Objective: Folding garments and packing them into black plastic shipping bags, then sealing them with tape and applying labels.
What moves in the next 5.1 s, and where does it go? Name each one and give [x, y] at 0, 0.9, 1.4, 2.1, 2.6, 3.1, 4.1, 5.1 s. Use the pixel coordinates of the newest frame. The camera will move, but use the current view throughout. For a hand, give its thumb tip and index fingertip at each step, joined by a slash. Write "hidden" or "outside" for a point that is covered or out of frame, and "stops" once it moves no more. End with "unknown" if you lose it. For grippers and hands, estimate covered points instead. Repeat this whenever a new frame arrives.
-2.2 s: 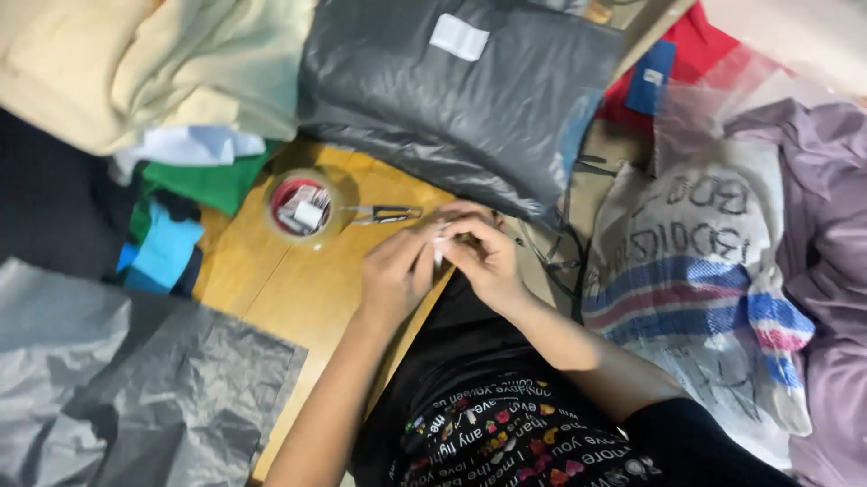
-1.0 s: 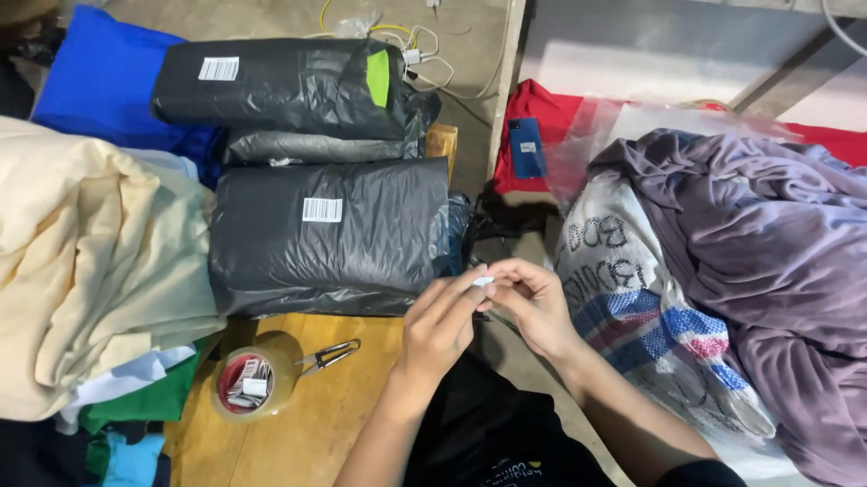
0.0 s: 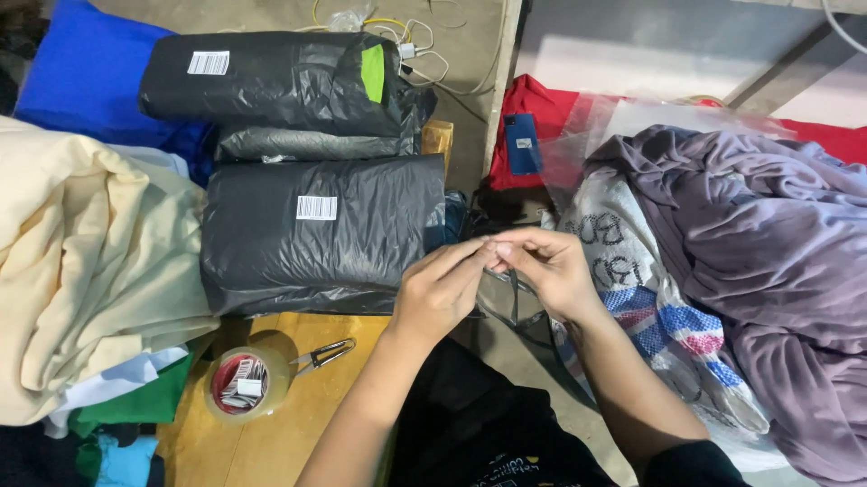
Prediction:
small white paper scrap: [492, 246] [509, 243] [537, 191] hidden hidden hidden hidden hidden
clear tape roll with labels in its core: [248, 379] [248, 379] [248, 379] [248, 379] [248, 379] [248, 379] [232, 396] [228, 392]
left hand: [481, 247]/[496, 251] [499, 233]/[521, 224] [473, 222]/[478, 189] [369, 352]/[367, 333] outside outside outside outside
right hand: [500, 249]/[493, 240] [507, 250]/[510, 231] [547, 199]/[547, 183] [467, 254]/[473, 245] [263, 449]/[248, 464] outside outside/[204, 484] [231, 473]/[199, 465]

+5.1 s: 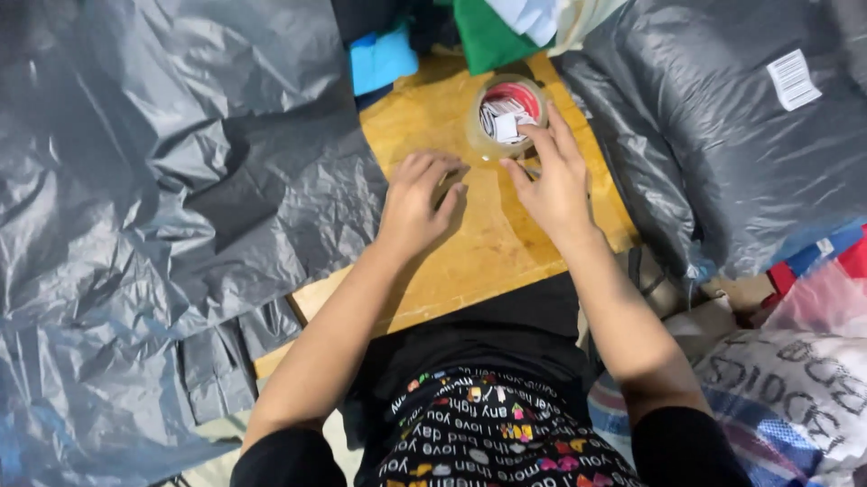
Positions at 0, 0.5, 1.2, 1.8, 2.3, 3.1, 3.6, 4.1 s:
clear tape roll with labels in its core: [508, 118] [550, 113] [529, 132] [496, 170] [520, 176] [537, 295] [535, 334] [549, 322]
black thread snips: [575, 186] [575, 186] [550, 192] [550, 202] [592, 180] stops
left hand: [460, 187]/[463, 169] [483, 195]/[493, 185] [540, 158]/[548, 116] [536, 219]/[512, 127] [527, 188]/[539, 136] [540, 346]/[592, 280] [535, 382]/[592, 327] [558, 374]/[614, 298]
right hand: [507, 161]/[521, 132] [547, 154]/[563, 129] [561, 148]/[567, 134] [547, 206]/[555, 206] [623, 234]/[632, 227] [605, 294]/[527, 289] [590, 298]/[531, 292] [602, 312]/[558, 296]

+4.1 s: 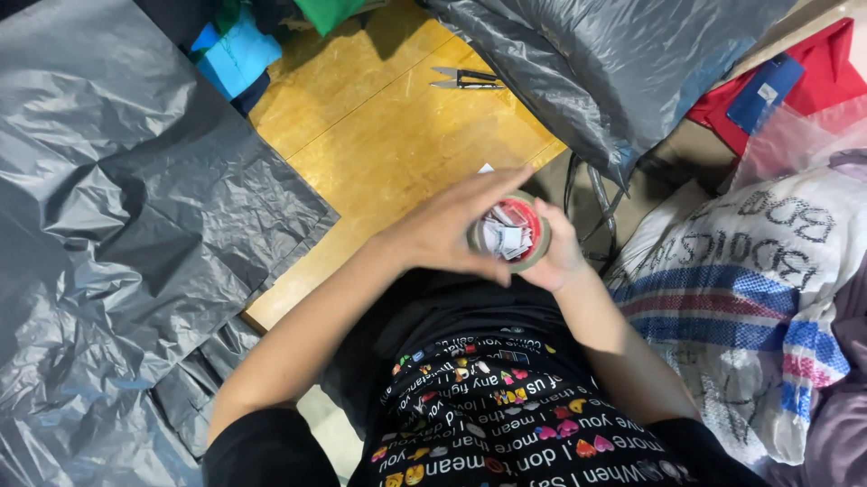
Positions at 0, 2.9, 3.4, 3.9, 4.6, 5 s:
clear tape roll with labels in its core: [509, 231] hidden outside stops
white paper slip: [486, 169] [485, 185] [482, 187] [437, 154] [443, 140] [396, 123]
left hand: [502, 267]/[527, 173] [479, 192]/[477, 183] [471, 196]/[467, 188] [430, 160]/[439, 144] [433, 153]/[431, 135] [395, 126]/[385, 112]

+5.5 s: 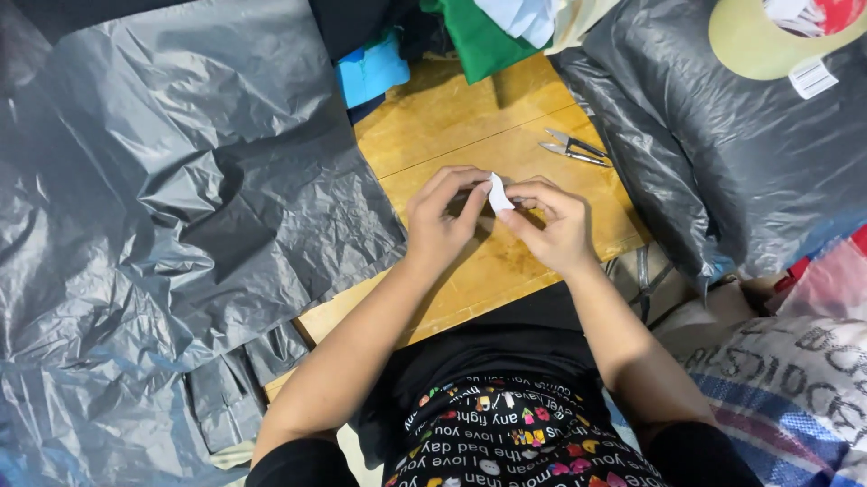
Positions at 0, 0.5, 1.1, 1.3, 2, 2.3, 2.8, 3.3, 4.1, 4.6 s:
white paper slip: [499, 195] [418, 120] [390, 140] [391, 143] [397, 143] [397, 144] [394, 149] [393, 143] [408, 124] hidden
left hand: [487, 183]/[489, 179] [405, 136]/[396, 128] [391, 151]/[383, 134] [385, 152]/[385, 137] [389, 157]/[393, 143] [385, 155]/[387, 141] [383, 154]/[386, 150] [380, 152]/[389, 150] [418, 168]/[423, 147] [429, 165]/[444, 149]
right hand: [498, 209]/[502, 193] [426, 117]/[423, 107] [407, 144]/[410, 129] [411, 141]/[408, 132] [408, 142]/[405, 141] [408, 143]/[405, 141] [403, 145]/[402, 148] [406, 140]/[402, 144] [439, 116]/[429, 102] [559, 161]/[529, 150]

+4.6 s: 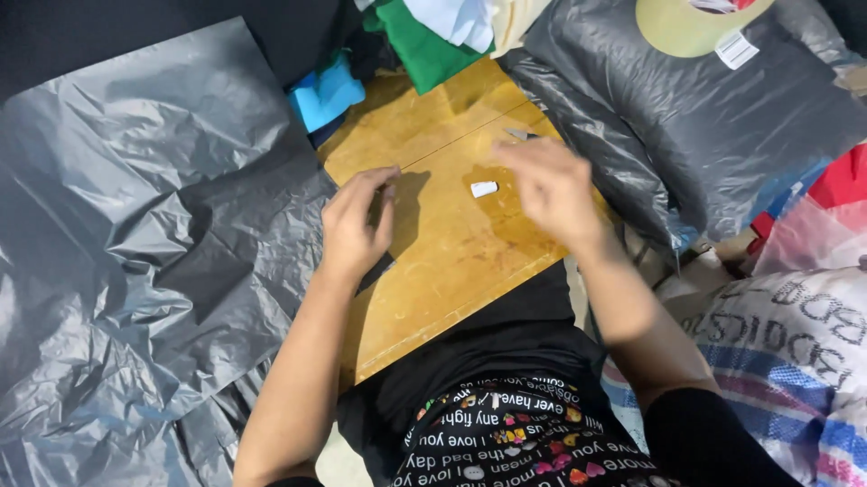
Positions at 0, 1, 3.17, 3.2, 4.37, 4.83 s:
small folded white paper scrap: [484, 189] [703, 250] hidden hidden hidden hidden
black plastic sheet: [156, 243] [156, 243] [156, 243] [156, 243] [156, 243] [18, 442]
left hand: [390, 187]/[401, 170] [682, 234]/[712, 235] [762, 226]/[788, 197] [760, 228]/[786, 199] [389, 267]/[390, 259] [361, 283]/[355, 271]
right hand: [517, 165]/[485, 158] [687, 266]/[692, 252] unknown

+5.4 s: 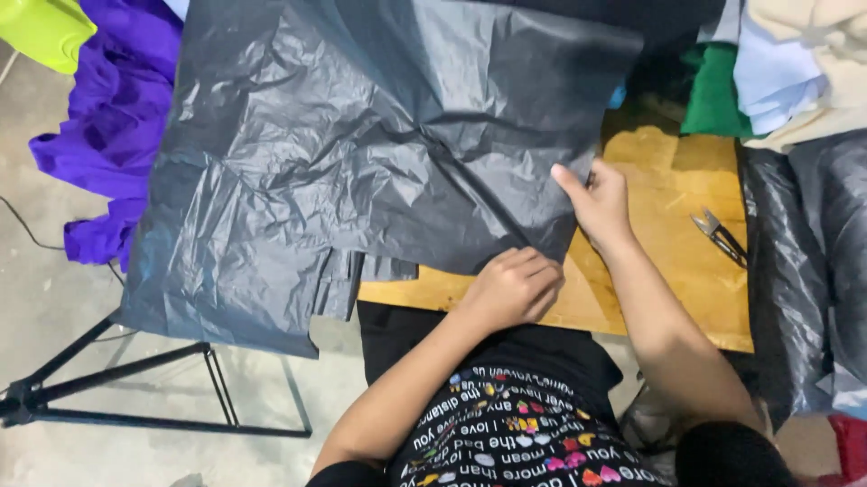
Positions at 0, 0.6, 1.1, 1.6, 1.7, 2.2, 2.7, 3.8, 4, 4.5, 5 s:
black thread snips: [721, 238] [721, 238] [721, 238] [721, 238] [721, 238] [721, 238] [721, 238] hidden hidden [698, 230] [670, 176]
black plastic sheet: [359, 156] [401, 143] [415, 155] [426, 155] [416, 161] [390, 176] [392, 178] [381, 176] [340, 187] [336, 207] [342, 205]
left hand: [560, 277]/[555, 280] [526, 257]/[531, 237] [426, 244]/[391, 204] [300, 193]/[275, 171] [249, 211]/[206, 202] [262, 329]/[250, 331] [408, 381]/[398, 390] [341, 191]/[324, 163] [466, 243]/[447, 182] [480, 248]/[471, 199] [486, 250]/[482, 225]
right hand: [557, 169]/[567, 168] [603, 156]/[619, 140] [624, 132]/[631, 127] [681, 114]/[693, 104] [678, 137]/[689, 121] [629, 134]/[634, 108] outside unknown

